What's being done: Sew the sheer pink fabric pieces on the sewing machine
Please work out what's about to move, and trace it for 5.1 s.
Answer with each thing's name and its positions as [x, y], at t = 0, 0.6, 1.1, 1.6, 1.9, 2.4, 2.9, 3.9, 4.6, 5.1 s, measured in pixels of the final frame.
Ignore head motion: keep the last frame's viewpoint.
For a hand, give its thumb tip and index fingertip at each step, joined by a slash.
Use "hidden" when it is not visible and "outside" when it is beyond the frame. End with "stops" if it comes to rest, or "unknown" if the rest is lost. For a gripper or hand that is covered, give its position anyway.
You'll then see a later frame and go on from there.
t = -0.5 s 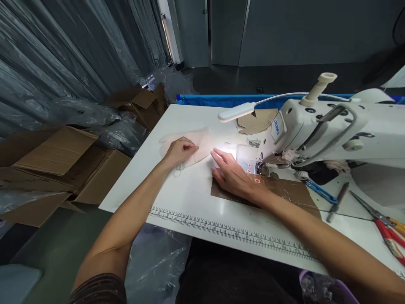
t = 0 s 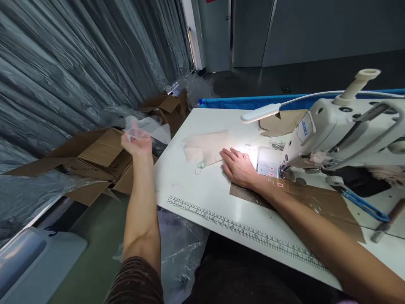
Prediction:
sheer pink fabric piece: [147, 131] [252, 192] [265, 189] [274, 191] [274, 190] [289, 220] [283, 190] [276, 188] [266, 189] [263, 187]
left hand: [129, 125]/[131, 137] [260, 219]/[269, 221] [260, 195]/[273, 190] [266, 170]/[262, 171] [258, 165]/[249, 167] [276, 200]/[264, 199] [265, 176]/[267, 171] [270, 173]/[267, 176] [264, 186]/[256, 163] [260, 181]/[253, 162]
right hand: [224, 165]/[220, 154] [259, 159]/[245, 178] [268, 193]/[272, 193] [292, 185]/[295, 191] [294, 178]/[296, 187] [320, 217]/[310, 222] [300, 176]/[312, 183] [279, 175]/[285, 184] [289, 198]/[274, 187] [299, 197]/[283, 189]

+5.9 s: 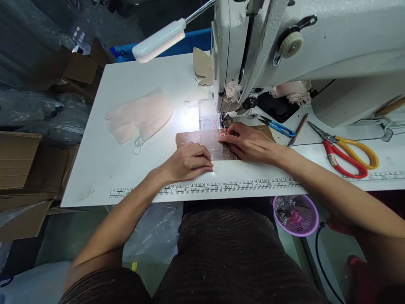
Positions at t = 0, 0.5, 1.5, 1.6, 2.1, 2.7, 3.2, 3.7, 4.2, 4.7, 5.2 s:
left hand: [213, 169]/[211, 170] [211, 169]/[211, 171] [213, 171]/[213, 171] [214, 173]/[213, 171] [214, 144]/[214, 140] [217, 134]/[218, 129] [215, 138]/[220, 125] stops
right hand: [230, 144]/[219, 143] [233, 147]/[218, 145] [233, 147]/[219, 143] [234, 150]/[220, 148] [232, 153]/[220, 152] [230, 147]/[220, 142] stops

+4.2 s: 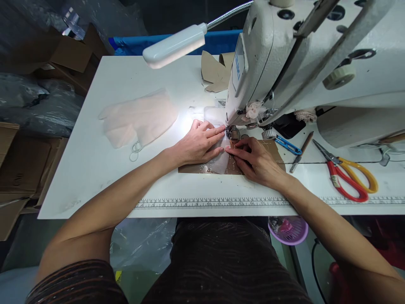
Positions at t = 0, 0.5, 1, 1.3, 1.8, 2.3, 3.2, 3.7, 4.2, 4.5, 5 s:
sheer pink fabric piece: [220, 152] [221, 153] [220, 153] [221, 154] [220, 151] [220, 145] [221, 140] [221, 140] [219, 137] [219, 135] [218, 130]
left hand: [221, 150]/[224, 137] [221, 150]/[226, 138] [222, 151]/[225, 138] [224, 150]/[224, 137] [222, 157]/[223, 152] [223, 152]/[226, 144] [222, 161]/[224, 158] [223, 154]/[224, 154] [223, 156]/[223, 156] [222, 157]/[221, 159] [221, 162]/[223, 158]
right hand: [236, 159]/[225, 153] [236, 159]/[224, 153] [236, 160]/[226, 152] [236, 161]/[224, 153] [236, 159]/[226, 152] [237, 158]/[225, 149] [246, 142]/[239, 144] [236, 154]/[231, 149] [237, 152]/[228, 144] stops

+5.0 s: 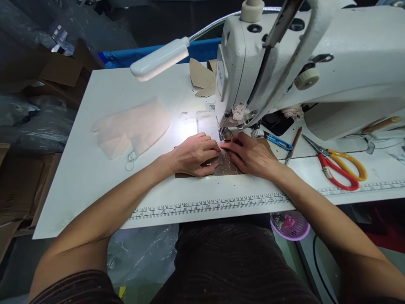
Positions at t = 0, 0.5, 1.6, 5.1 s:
sheer pink fabric piece: [211, 133] [210, 131] [208, 128] [198, 125]
left hand: [217, 164]/[218, 160] [215, 161]/[218, 153] [216, 159]/[219, 141] [189, 115]/[197, 108]
right hand: [230, 153]/[221, 146] [229, 154]/[220, 147] [241, 133]/[238, 143] unknown

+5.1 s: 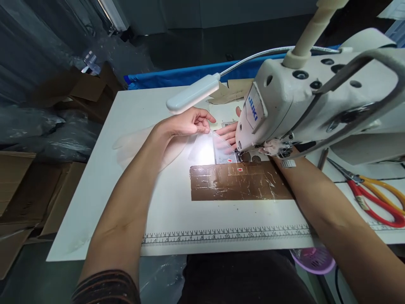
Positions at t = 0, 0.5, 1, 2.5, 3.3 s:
sheer pink fabric piece: [216, 144] [218, 142] [224, 153] [214, 172] [213, 172]
blue thread snips: hidden hidden [290, 150] [242, 163] [241, 161]
left hand: [209, 135]/[215, 128] [218, 146]/[219, 133] [228, 156]/[229, 141] [235, 166]/[239, 146] [237, 166]/[238, 145]

